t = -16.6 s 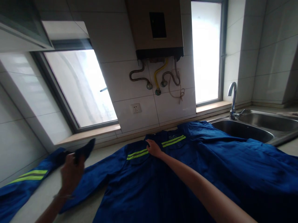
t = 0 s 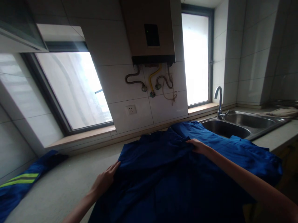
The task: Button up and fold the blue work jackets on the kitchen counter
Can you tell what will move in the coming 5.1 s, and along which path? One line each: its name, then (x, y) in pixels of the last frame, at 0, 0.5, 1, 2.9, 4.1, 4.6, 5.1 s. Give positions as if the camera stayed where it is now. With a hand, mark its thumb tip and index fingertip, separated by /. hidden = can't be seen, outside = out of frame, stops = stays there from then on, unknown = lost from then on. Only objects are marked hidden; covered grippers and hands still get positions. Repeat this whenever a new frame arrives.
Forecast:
blue work jacket with yellow stripes: (161, 180) (161, 181) (161, 180) (168, 190) (149, 179) (150, 176) (147, 176)
left hand: (108, 175)/(120, 162) (112, 180)/(126, 171) (122, 179)/(129, 170) unknown
right hand: (185, 142)/(186, 144) (186, 146)/(185, 142) (184, 145)/(183, 140) outside/(235, 218) unknown

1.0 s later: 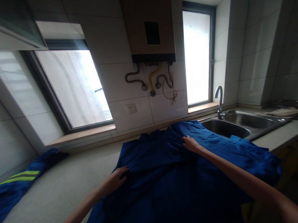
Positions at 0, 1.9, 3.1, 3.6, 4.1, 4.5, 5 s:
blue work jacket with yellow stripes: (161, 178) (167, 189) (148, 178) (149, 175) (147, 175) (149, 173) (149, 174)
right hand: (184, 144)/(182, 139) outside/(234, 217) unknown

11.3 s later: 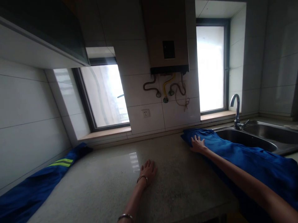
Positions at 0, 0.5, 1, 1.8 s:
right hand: (191, 148)/(191, 138) (199, 125)/(198, 126) (186, 141)/(187, 136) (207, 164)/(200, 154)

